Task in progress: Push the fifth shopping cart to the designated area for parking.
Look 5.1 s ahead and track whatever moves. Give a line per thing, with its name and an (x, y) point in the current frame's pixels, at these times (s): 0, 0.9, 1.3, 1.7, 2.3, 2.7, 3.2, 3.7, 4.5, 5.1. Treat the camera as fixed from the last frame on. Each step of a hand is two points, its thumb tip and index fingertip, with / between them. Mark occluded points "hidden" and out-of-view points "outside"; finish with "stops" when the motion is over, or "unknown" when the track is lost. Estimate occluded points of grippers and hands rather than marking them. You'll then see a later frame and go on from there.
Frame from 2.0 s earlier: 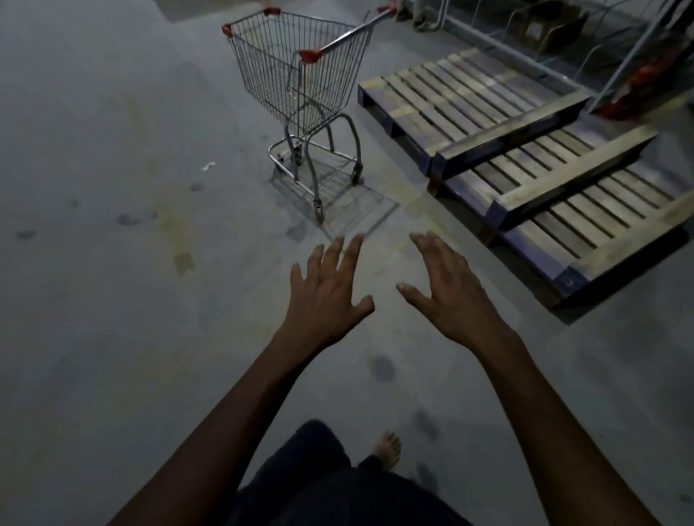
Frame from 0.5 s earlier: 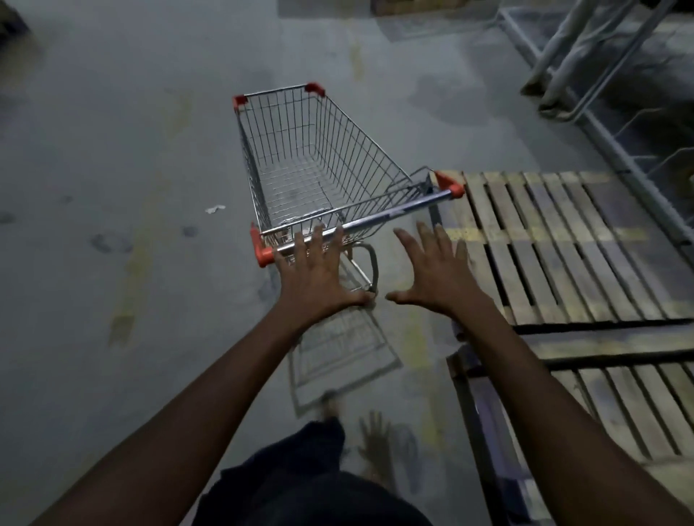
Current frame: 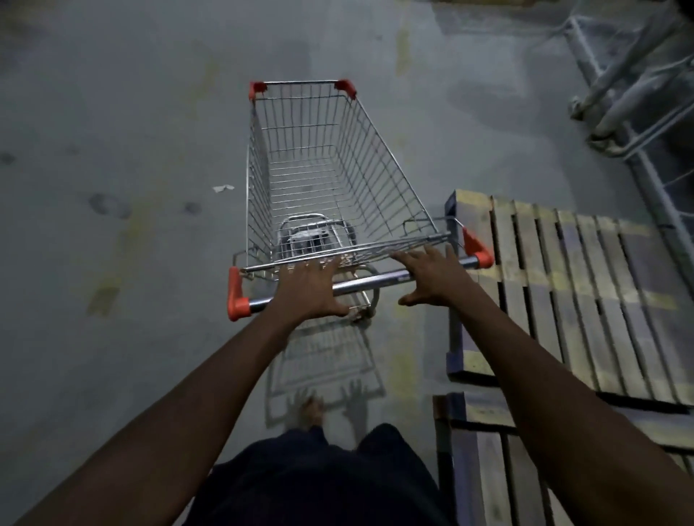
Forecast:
wire shopping cart with two red front corners: (320, 195) (259, 216) (165, 267) (23, 339) outside outside outside outside hidden hidden
left hand: (350, 309)/(336, 259) (283, 335)/(267, 336) (190, 427)/(170, 427) outside outside outside outside unknown
right hand: (398, 303)/(395, 253) (355, 296)/(360, 286) (265, 354)/(271, 339) (108, 414)/(119, 390) outside outside outside unknown

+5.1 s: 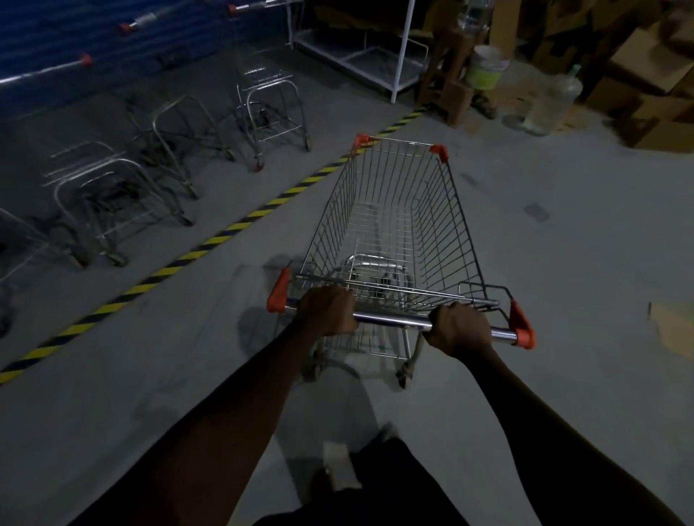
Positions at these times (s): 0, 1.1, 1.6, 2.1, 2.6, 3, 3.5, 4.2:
wire shopping cart with two red front corners: (385, 239) (388, 60) (388, 27) outside outside outside outside outside
left hand: (353, 323)/(344, 311) (366, 111)/(358, 112) (367, 71)/(362, 72) (383, 37)/(378, 38) (374, 12)/(368, 15) (358, 0)/(354, 1) outside outside
right hand: (433, 345)/(449, 334) (406, 117)/(414, 116) (409, 78)/(415, 78) (415, 46)/(422, 42) (400, 15)/(407, 18) outside outside outside

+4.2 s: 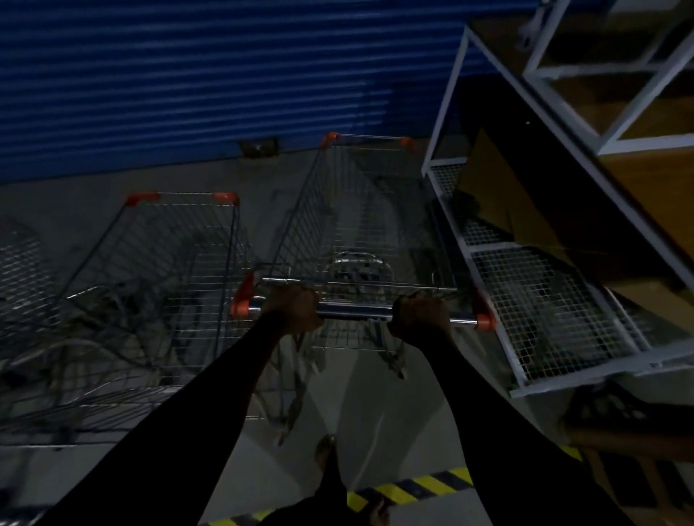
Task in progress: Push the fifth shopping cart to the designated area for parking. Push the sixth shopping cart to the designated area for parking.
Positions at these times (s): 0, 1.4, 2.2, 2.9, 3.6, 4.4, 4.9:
wire shopping cart with two red front corners: (363, 228) (316, 332) hidden hidden hidden hidden hidden
left hand: (324, 319)/(309, 309) outside unknown
right hand: (395, 322)/(406, 316) (98, 411)/(69, 415) unknown

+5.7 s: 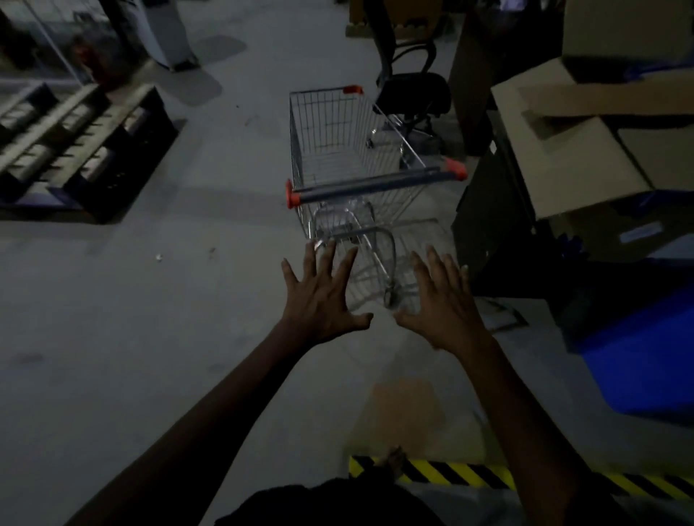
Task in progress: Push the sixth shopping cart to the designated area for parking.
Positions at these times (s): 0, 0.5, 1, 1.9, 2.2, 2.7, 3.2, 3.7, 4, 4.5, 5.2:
wire shopping cart with one red front corner: (347, 163) (353, 144) (351, 138) (314, 156) (251, 186) (81, 290) outside outside outside hidden hidden
left hand: (372, 315)/(350, 246) (380, 219)/(359, 178) (354, 208)/(347, 215) (338, 235)/(328, 238) (289, 268)/(280, 273) (173, 352)/(161, 365) (17, 480)/(3, 502) outside outside unknown
right hand: (392, 312)/(414, 252) (401, 214)/(406, 173) (402, 196)/(406, 193) (382, 206)/(381, 202) (334, 227)/(332, 223) (208, 290)/(209, 279) (55, 382)/(54, 368) outside outside outside unknown

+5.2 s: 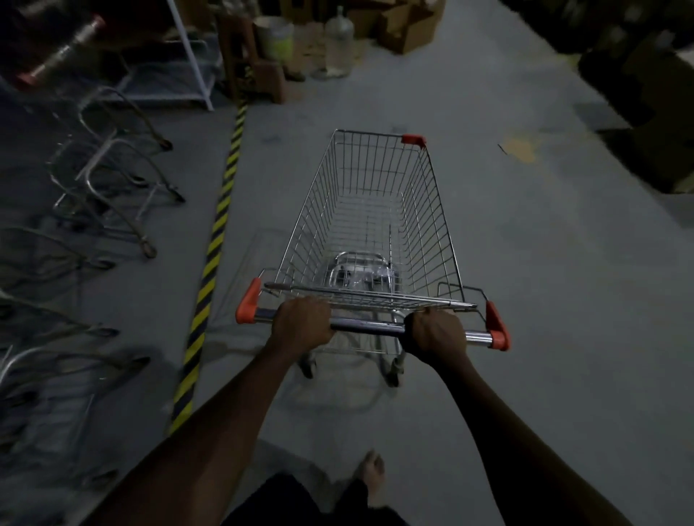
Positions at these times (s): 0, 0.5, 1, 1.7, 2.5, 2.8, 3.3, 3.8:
wire shopping cart with one red front corner: (369, 233) (306, 134) (273, 71) (247, 7) outside outside outside outside
left hand: (328, 325)/(322, 313) (300, 218)/(294, 216) (271, 145)/(265, 144) (248, 73)/(243, 77) (213, 27)/(210, 30) (206, 14)/(200, 13) (189, 8)/(183, 5) (178, 0)/outside
right hand: (406, 334)/(419, 333) (363, 214)/(371, 211) (324, 147)/(331, 142) (290, 67)/(297, 66) (254, 32)/(256, 23) (237, 10)/(240, 5) outside outside

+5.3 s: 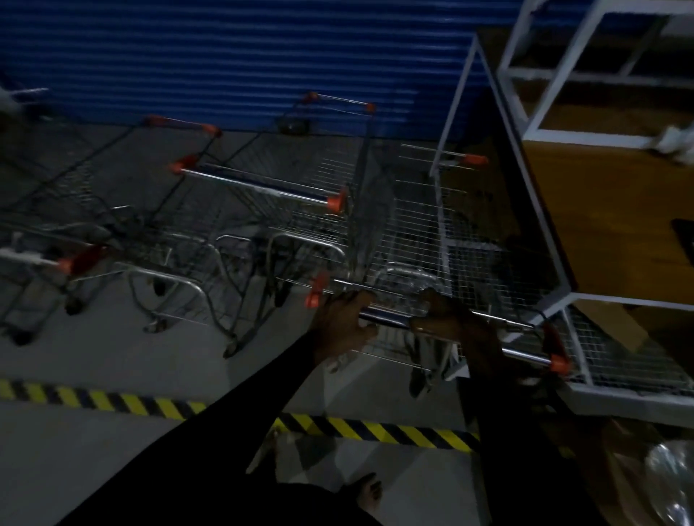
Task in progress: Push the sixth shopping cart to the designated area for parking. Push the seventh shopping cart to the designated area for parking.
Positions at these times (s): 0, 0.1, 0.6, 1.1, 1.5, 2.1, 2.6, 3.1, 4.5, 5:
wire shopping cart with one red front corner: (434, 260) (416, 260) (245, 269) hidden hidden hidden hidden hidden hidden hidden
left hand: (374, 327)/(374, 300) (347, 312)/(348, 299) outside outside outside outside outside outside unknown
right hand: (397, 324)/(410, 300) (368, 305)/(380, 288) (61, 243)/(52, 245) outside outside outside outside outside outside unknown

